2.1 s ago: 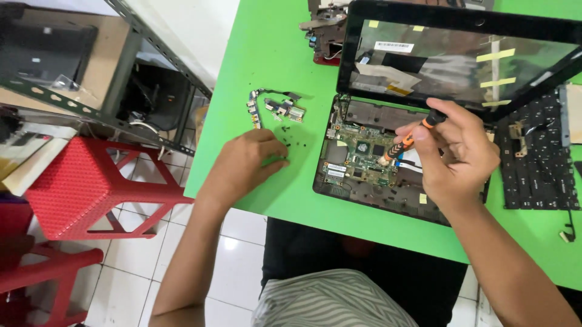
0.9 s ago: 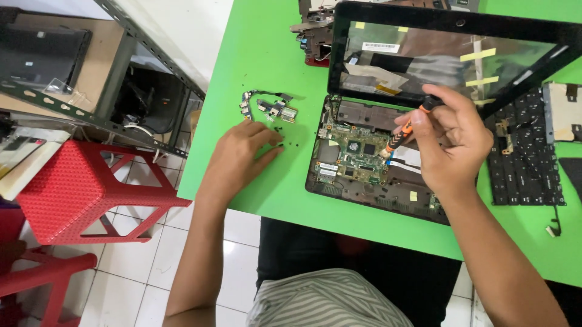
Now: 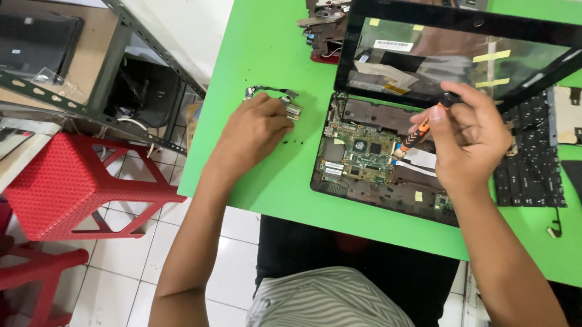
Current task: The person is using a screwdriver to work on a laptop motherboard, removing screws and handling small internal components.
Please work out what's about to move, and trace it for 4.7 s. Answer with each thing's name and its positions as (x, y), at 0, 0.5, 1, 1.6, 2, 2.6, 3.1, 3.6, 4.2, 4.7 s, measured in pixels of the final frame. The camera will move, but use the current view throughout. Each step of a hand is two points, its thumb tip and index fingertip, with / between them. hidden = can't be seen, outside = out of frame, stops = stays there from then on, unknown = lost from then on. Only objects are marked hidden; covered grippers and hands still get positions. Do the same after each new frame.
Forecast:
orange and black screwdriver: (424, 127) (418, 128) (420, 128) (510, 103) (486, 107) (485, 102) (479, 105) (480, 108) (481, 108) (475, 107)
tiny black screw: hidden hidden (283, 139) (414, 96) (403, 107) (404, 107) (405, 111) (403, 111) (403, 109) (400, 104)
left hand: (292, 126)/(289, 124) (274, 143)/(274, 140) (278, 141)/(280, 139) (404, 99)/(406, 79) (394, 109)/(395, 75) (392, 112)/(402, 98) (396, 117)/(402, 107) (397, 122)/(399, 105) (394, 115)/(397, 102) (392, 111)/(397, 100)
right hand: (436, 106)/(443, 87) (429, 106)/(436, 90) (432, 106)/(438, 90) (567, 99)/(571, 92) (533, 101)/(542, 94) (534, 93)/(535, 87) (528, 97)/(534, 88) (531, 104)/(541, 93) (530, 104)/(541, 94) (524, 106)/(532, 101)

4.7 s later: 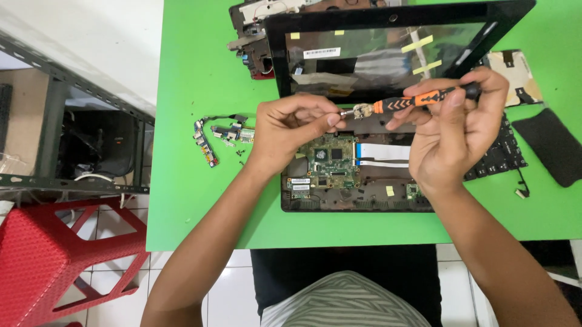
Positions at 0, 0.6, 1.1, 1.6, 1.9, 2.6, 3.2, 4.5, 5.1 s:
orange and black screwdriver: (414, 101) (400, 102) (396, 95) (395, 94) (405, 95) (334, 113) (341, 108) (322, 118) (322, 110)
tiny black screw: (341, 114) (329, 106) (332, 105) (335, 107) (340, 111) hidden hidden hidden hidden
left hand: (336, 122)/(337, 110) (327, 114)/(327, 105) (331, 115)/(331, 104) (333, 117)/(330, 105) (327, 115)/(320, 84) (298, 138)/(294, 131) (291, 140)/(292, 135) (300, 141)/(305, 133) (314, 142)/(317, 129)
right hand: (457, 92)/(464, 84) (440, 98)/(449, 89) (432, 86)/(434, 80) (432, 84)/(432, 81) (436, 83)/(445, 76) (341, 102)/(342, 87) (356, 97)/(358, 77) (322, 115)/(327, 98) (329, 96)/(318, 78)

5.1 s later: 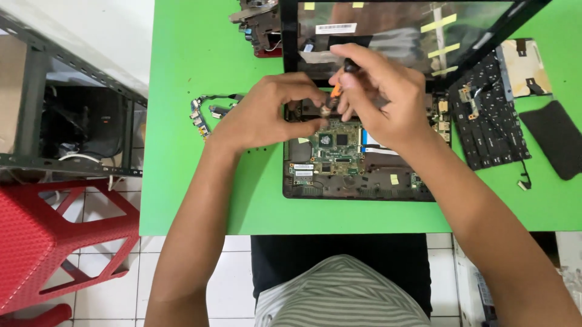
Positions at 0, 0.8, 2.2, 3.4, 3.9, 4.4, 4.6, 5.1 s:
orange and black screwdriver: (337, 90) (344, 101) (338, 100) (347, 103) (344, 97) (340, 81) (335, 86) (341, 84)
left hand: (324, 124)/(327, 111) (329, 112)/(338, 99) (310, 98)/(310, 103) (325, 100)/(330, 104) (324, 122)/(333, 106) (335, 113)/(330, 97) (329, 113)/(329, 104) (327, 110)/(335, 97)
right hand: (345, 74)/(335, 53) (342, 84)/(335, 59) (342, 94)/(337, 38) (336, 103)/(325, 66) (338, 101)/(331, 63) (341, 78)/(329, 51) (334, 86)/(321, 68) (350, 85)/(335, 61)

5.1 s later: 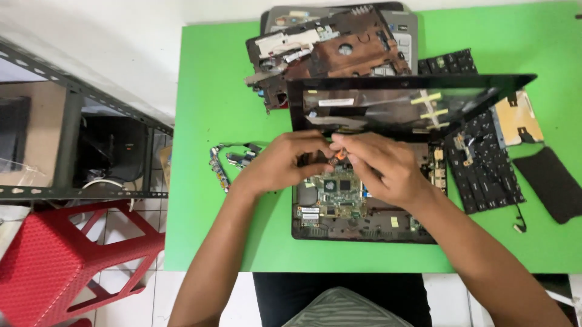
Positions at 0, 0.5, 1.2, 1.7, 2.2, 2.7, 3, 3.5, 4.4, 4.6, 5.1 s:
orange and black screwdriver: (341, 154) (370, 146) (375, 144) (281, 191) (278, 179) (284, 182) (292, 176) (287, 171) (319, 148) (317, 151) (306, 158)
left hand: (331, 169)/(337, 159) (320, 174)/(325, 170) (320, 179)/(322, 181) (240, 121)/(248, 132) (245, 125)/(253, 134) (256, 127)/(263, 135) (260, 128)/(268, 135) (260, 129)/(268, 135) (268, 186)/(273, 185) (268, 192)/(273, 188) (259, 188)/(265, 174)
right hand: (349, 153)/(335, 137) (388, 142)/(391, 119) (391, 135)/(396, 112) (288, 185)/(284, 170) (287, 171)/(282, 157) (292, 173)/(289, 159) (304, 167)/(301, 150) (299, 158)/(297, 146) (344, 139)/(345, 125) (340, 141)/(341, 127) (323, 148)/(324, 134)

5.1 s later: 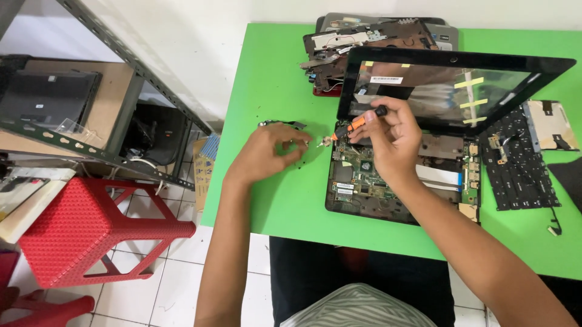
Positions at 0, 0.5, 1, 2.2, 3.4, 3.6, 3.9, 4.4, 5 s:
orange and black screwdriver: (353, 125) (325, 141) (332, 137) (344, 127) (329, 137) (328, 137) (327, 138) (324, 143) (330, 139)
left hand: (303, 153)/(311, 141) (283, 129)/(291, 122) (281, 128)/(288, 122) (301, 154)/(302, 145) (286, 134)/(284, 134) stops
right hand: (371, 116)/(372, 105) (340, 140)/(341, 131) (346, 133)/(346, 123) (368, 118)/(370, 110) (346, 130)/(348, 121) (342, 131)/(344, 121) (340, 132)/(342, 123) (338, 136)/(340, 125) (345, 131)/(347, 121)

